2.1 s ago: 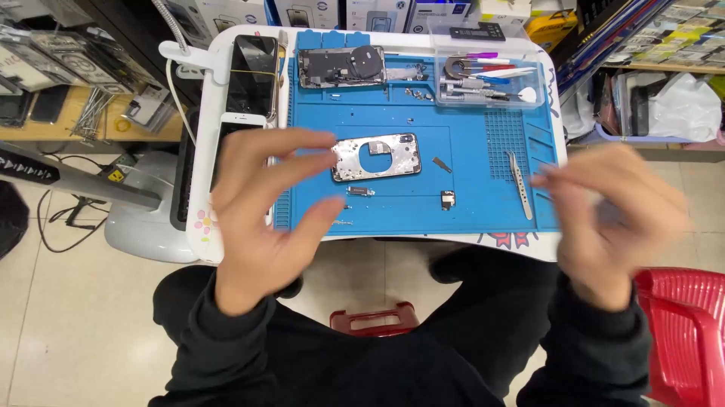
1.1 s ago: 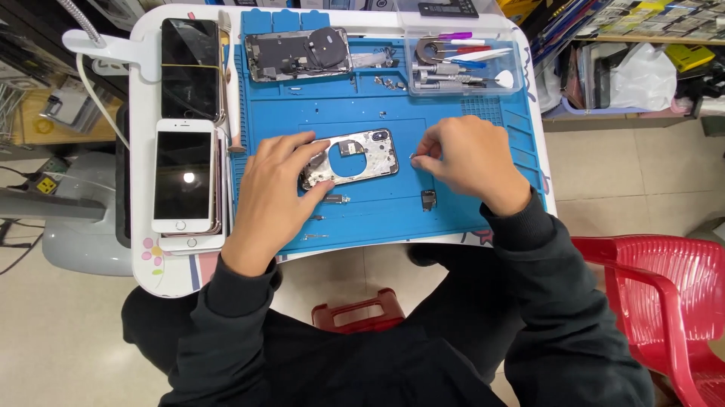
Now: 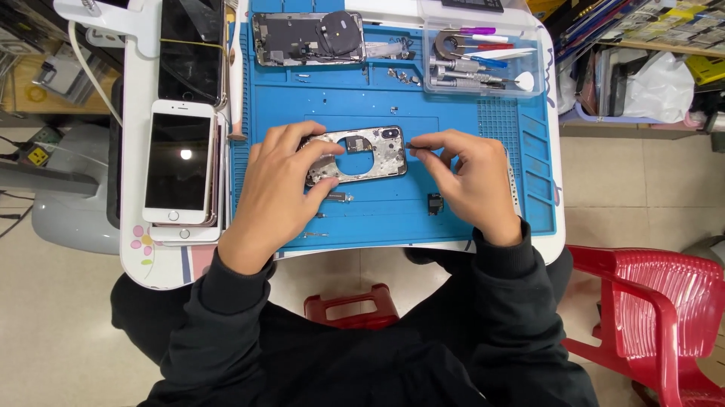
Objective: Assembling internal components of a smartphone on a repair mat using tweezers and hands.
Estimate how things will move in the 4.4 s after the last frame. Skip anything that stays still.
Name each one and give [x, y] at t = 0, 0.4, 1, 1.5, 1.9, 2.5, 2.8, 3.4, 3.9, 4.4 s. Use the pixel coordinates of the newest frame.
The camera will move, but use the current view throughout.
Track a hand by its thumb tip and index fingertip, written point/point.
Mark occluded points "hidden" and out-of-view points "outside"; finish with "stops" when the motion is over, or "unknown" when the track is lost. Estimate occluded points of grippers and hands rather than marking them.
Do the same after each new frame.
small dark metal scraper blade: [411, 147] [394, 152] [375, 152] stops
left hand: [330, 182]/[340, 153] [329, 181]/[343, 159] [331, 180]/[342, 159] [334, 180]/[348, 163] [334, 180]/[349, 172] stops
right hand: [423, 149]/[409, 141] [408, 153]/[396, 152] [393, 164]/[382, 163] [390, 163]/[384, 163] [393, 160]/[385, 164] [395, 159]/[385, 161] stops

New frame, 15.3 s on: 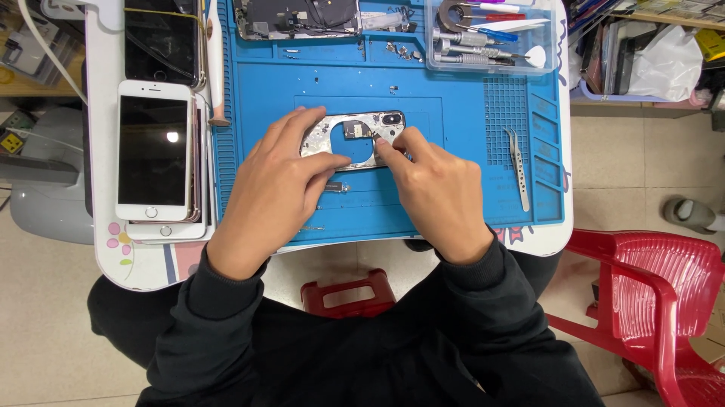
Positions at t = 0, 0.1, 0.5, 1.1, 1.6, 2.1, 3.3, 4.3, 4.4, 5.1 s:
small dark metal scraper blade: [376, 137] [377, 138] [376, 137] [376, 134] [376, 136] [377, 136] [376, 136] [374, 132] [374, 133] [360, 169]
left hand: [329, 170]/[346, 160] [329, 170]/[346, 160] [329, 169]/[346, 159] [326, 168]/[345, 158] [327, 168]/[346, 158] [328, 169]/[346, 159] [328, 169]/[347, 161] [328, 169]/[347, 160] [329, 169]/[348, 160] [358, 178]/[359, 153]
right hand: [405, 150]/[382, 145] [402, 151]/[384, 146] [403, 152]/[382, 145] [397, 150]/[383, 145] [398, 150]/[382, 145] [400, 151]/[383, 146] [398, 154]/[383, 145] [400, 151]/[381, 142] [403, 149]/[382, 142] [380, 176]/[366, 173]

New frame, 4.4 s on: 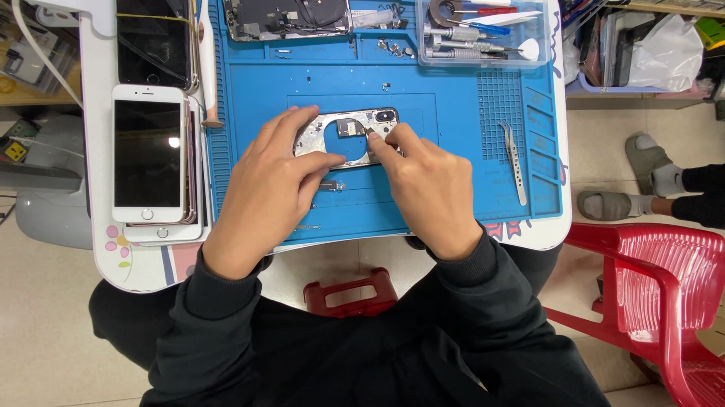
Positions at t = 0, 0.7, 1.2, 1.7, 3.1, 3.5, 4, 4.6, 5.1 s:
small dark metal scraper blade: [368, 131] [354, 167] [369, 170] [437, 129] [524, 96] [519, 93] [492, 98] [466, 123] [464, 125]
left hand: [324, 168]/[342, 159] [353, 176]/[353, 151] [360, 178]/[362, 173] [340, 159]/[344, 155] [345, 24]/[335, 28] [344, 37]/[332, 41] [316, 123]/[308, 146] [355, 165]/[341, 168] [309, 152]/[307, 167]
right hand: [397, 147]/[376, 141] [374, 174]/[359, 171] [385, 176]/[373, 171] [455, 128]/[445, 129] [553, 102]/[548, 95] [546, 101]/[541, 94] [507, 104]/[503, 98] [476, 131]/[479, 119] [605, 143]/[611, 135]

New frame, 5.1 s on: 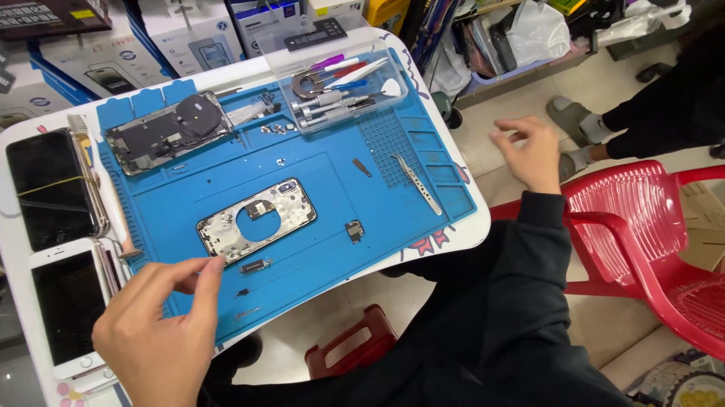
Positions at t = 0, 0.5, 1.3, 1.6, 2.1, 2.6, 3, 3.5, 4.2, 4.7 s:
green cylindrical bottle: [442, 106] [441, 115] [434, 106] [435, 106] [498, 58] [477, 64] [452, 59] [443, 70] [441, 73] [438, 66]
left hand: [211, 253]/[212, 266] [237, 286]/[243, 294] [253, 272]/[258, 277] [258, 271]/[259, 279] [255, 273]/[257, 278] [254, 274]/[257, 279] [245, 271]/[249, 277] [249, 270]/[252, 277] [243, 271]/[247, 278] [235, 272]/[237, 282]
right hand: [493, 134]/[495, 125] [437, 127]/[429, 94] [430, 114]/[424, 93] [441, 123]/[425, 91] [483, 95]/[514, 73] [437, 102]/[463, 71] [417, 105]/[434, 70] [415, 115]/[420, 87] [431, 121]/[425, 99] [428, 84]/[431, 45]

